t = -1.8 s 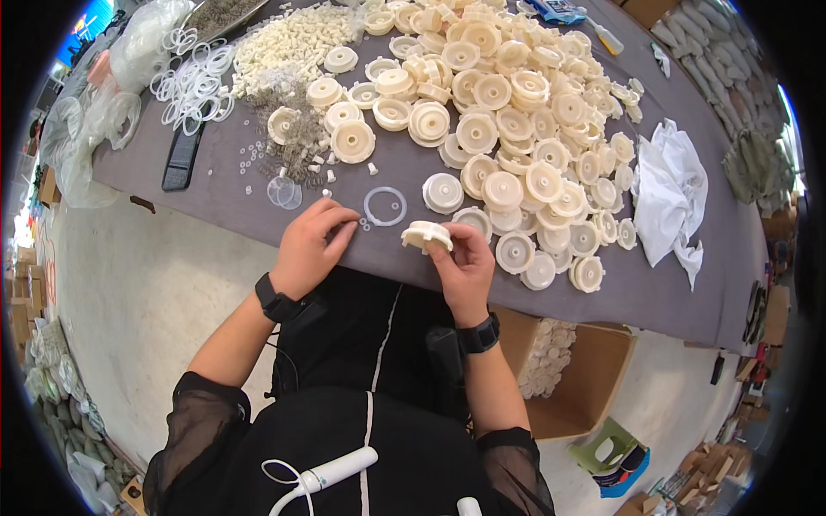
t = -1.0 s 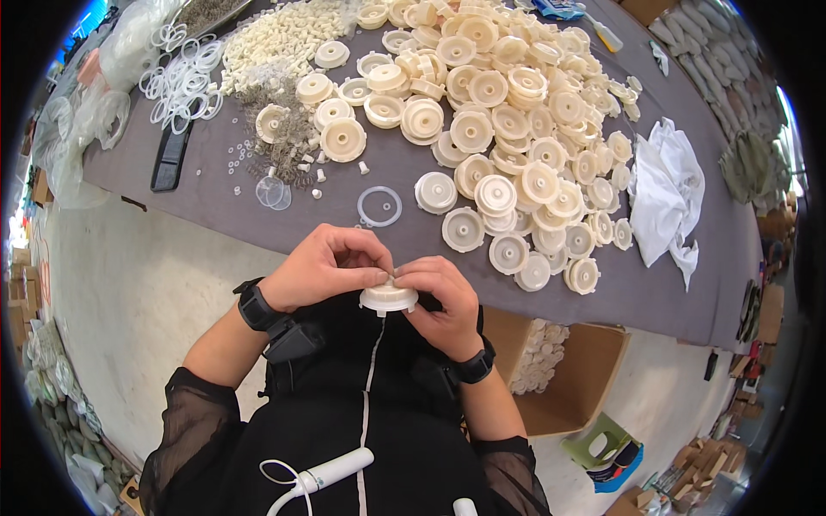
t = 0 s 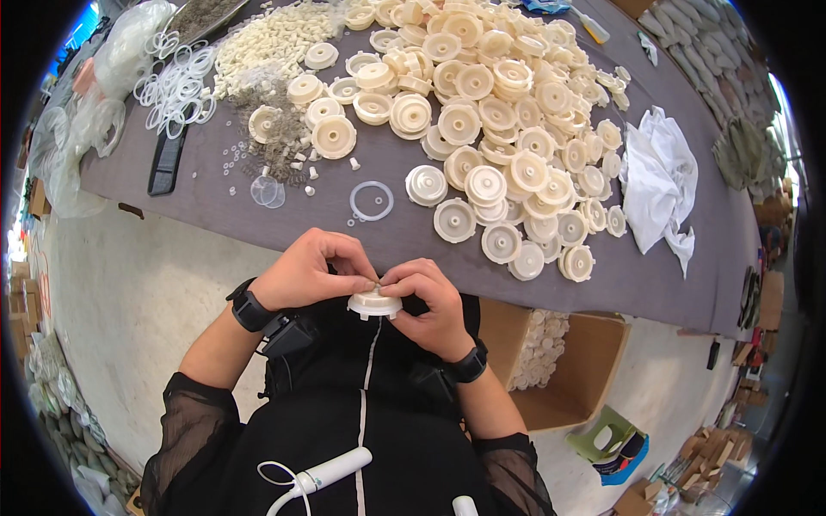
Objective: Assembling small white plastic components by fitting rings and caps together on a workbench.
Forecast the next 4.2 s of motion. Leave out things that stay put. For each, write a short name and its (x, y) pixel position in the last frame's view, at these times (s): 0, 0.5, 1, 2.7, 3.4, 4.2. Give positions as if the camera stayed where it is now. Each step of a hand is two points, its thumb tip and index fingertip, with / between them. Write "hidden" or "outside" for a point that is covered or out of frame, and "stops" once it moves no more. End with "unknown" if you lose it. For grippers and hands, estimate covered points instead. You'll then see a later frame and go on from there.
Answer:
cream plastic cap: (374, 303) (390, 296) (389, 309) hidden hidden hidden
small white plastic plug: (354, 163) (354, 163) (354, 163) (354, 161) (418, 236) (404, 249)
left hand: (368, 291)/(370, 284) (380, 314)/(392, 282) (391, 333)/(396, 289) (318, 199)/(323, 188) (371, 207)/(376, 198) (291, 177)/(296, 165)
right hand: (392, 308)/(388, 292) (397, 305)/(404, 289) (404, 312)/(406, 300) (359, 169)/(366, 166) (421, 249)/(426, 237) (405, 257)/(409, 244)

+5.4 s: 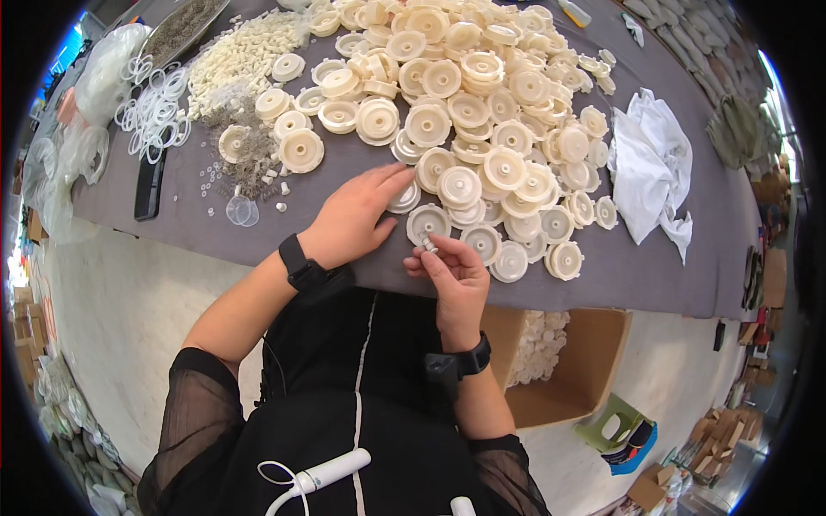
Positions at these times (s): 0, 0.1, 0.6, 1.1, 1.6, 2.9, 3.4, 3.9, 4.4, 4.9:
white plastic cap: (404, 195) (400, 198) (377, 212) (392, 232) stops
cream plastic cap: (301, 150) (301, 150) (301, 150) (301, 150) (327, 175) (375, 247) (376, 274) (372, 289) (359, 305) (360, 319)
cream plastic cap: (293, 126) (293, 126) (293, 126) (293, 126) (308, 141) (306, 150) stops
small white plastic plug: (429, 245) (436, 246) (414, 241) (443, 240) (434, 241) (377, 261) hidden hidden hidden hidden
left hand: (392, 215)/(411, 174) (390, 216)/(406, 176) (355, 204)/(375, 196) (369, 221)/(379, 168) (330, 198)/(333, 144) (351, 257)/(357, 228) (348, 284)/(358, 258) (328, 239)/(324, 233) (350, 280)/(353, 275) (349, 302)/(356, 290)
right hand: (426, 256)/(428, 236) (431, 257)/(434, 237) (411, 252)/(412, 231) (440, 250)/(446, 230) (432, 252)/(436, 231) (382, 262)/(396, 236) (372, 281)/(381, 261) (377, 294)/(384, 283) (372, 303)/(369, 290) (373, 315)/(370, 302)

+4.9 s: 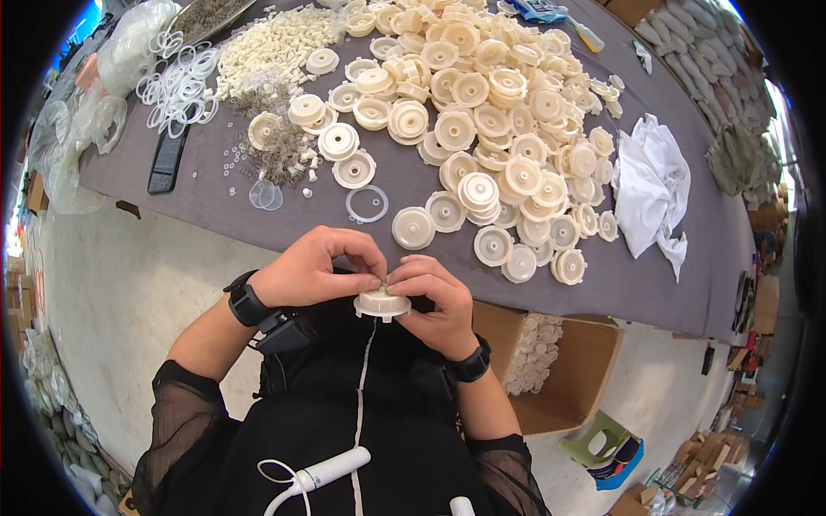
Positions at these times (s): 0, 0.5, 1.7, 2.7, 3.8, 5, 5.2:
small white plastic plug: hidden hidden hidden hidden (407, 240) (375, 239) (381, 238)
left hand: (373, 286)/(379, 276) (377, 319)/(386, 283) (318, 181)/(320, 167) (285, 206)/(283, 205) (301, 183)/(307, 169) (298, 190)/(296, 179) (296, 189)/(296, 178)
right hand: (390, 303)/(392, 288) (397, 302)/(402, 290) (446, 238)/(483, 203) (315, 207)/(321, 198) (401, 243)/(403, 236) (379, 244)/(375, 233) (384, 242)/(379, 233)

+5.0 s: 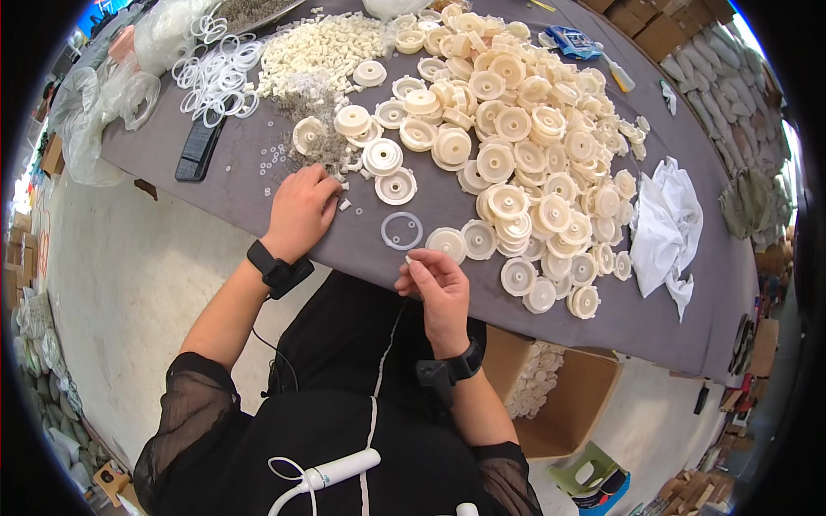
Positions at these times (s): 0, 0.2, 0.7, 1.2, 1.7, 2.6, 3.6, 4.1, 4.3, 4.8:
cream plastic cap: (395, 186) (395, 186) (395, 186) (395, 186) (391, 199) (418, 236) (424, 262) (422, 275) (442, 273) (406, 296)
small white plastic plug: (409, 259) (415, 258) (399, 257) (429, 262) (427, 248) (415, 256) (419, 271) hidden hidden hidden
small metal spring: hidden (337, 192) (398, 250) (412, 245) (424, 240) (414, 248) (419, 264) hidden hidden hidden
left hand: (335, 200)/(334, 190) (335, 200)/(336, 189) (384, 257)/(397, 245) (384, 199)/(413, 170) (383, 197)/(391, 183) (398, 247)/(407, 216) (404, 277)/(412, 243) (397, 288)/(409, 261) (345, 212)/(349, 203) (393, 266)/(392, 260)
right hand: (413, 264)/(409, 253) (417, 263)/(414, 253) (408, 261)/(404, 251) (434, 267)/(429, 252) (429, 256)/(426, 236) (414, 263)/(416, 246) (419, 273)/(430, 246) (421, 277)/(426, 261) (439, 273)/(441, 254) (414, 301)/(417, 285)

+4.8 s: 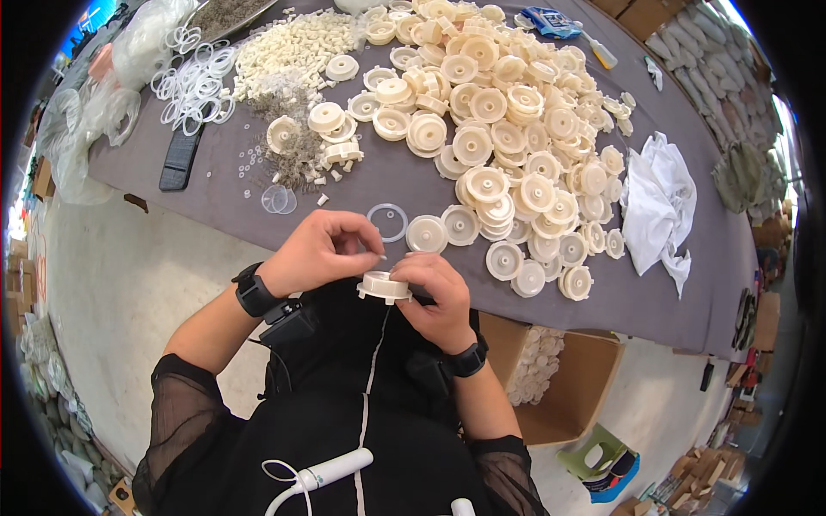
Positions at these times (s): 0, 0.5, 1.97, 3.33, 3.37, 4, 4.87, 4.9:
small white plastic plug: hidden hidden hidden (431, 241) (428, 242) (397, 249) (388, 246) (388, 246)
left hand: (372, 257)/(371, 252) (368, 286)/(374, 280) (341, 199)/(341, 182) (326, 175)/(326, 166) (319, 178)/(318, 170) (311, 197)/(310, 187) (369, 248)/(380, 229) (370, 251)/(382, 228)
right hand: (396, 291)/(397, 275) (391, 302)/(391, 286) (487, 220)/(523, 195) (437, 238)/(431, 226) (433, 240)/(427, 229) (404, 253)/(398, 243) (400, 251)/(391, 238) (400, 251)/(391, 237)

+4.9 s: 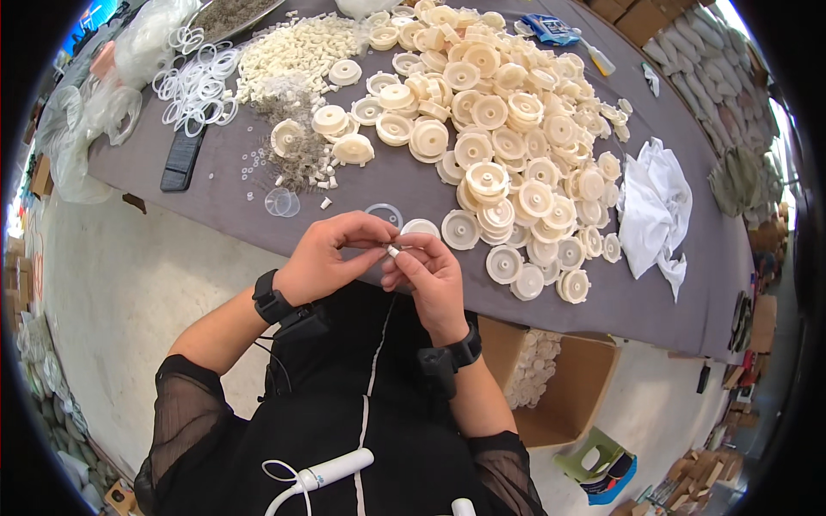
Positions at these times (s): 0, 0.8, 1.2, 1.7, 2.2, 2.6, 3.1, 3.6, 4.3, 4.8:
cream plastic cap: (352, 148) (375, 185) (403, 227) (402, 240) (403, 246) (405, 251) (408, 254) (408, 257) (410, 272) (408, 271)
small white plastic plug: (392, 250) (414, 244) (407, 246) (405, 257) (400, 262) (403, 264) (405, 270) stops
small metal spring: (394, 243) (411, 237) (402, 240) (400, 247) (399, 253) (401, 254) (403, 259) hidden hidden hidden
left hand: (375, 254)/(387, 232) (370, 180)/(371, 158) (385, 241)/(399, 205) (387, 255)/(398, 216) (386, 259)/(401, 222) (388, 267)/(404, 230) (388, 268)/(402, 230) (393, 270)/(406, 231) (389, 291)/(407, 248) (387, 283)/(406, 246)
right hand: (404, 255)/(395, 242) (417, 254)/(413, 231) (411, 256)/(408, 236) (408, 267)/(405, 246) (405, 273)/(404, 256) (406, 268)/(424, 240) (411, 273)/(431, 241) (407, 279)/(408, 261) (409, 282)/(412, 250) (407, 280)/(406, 251)

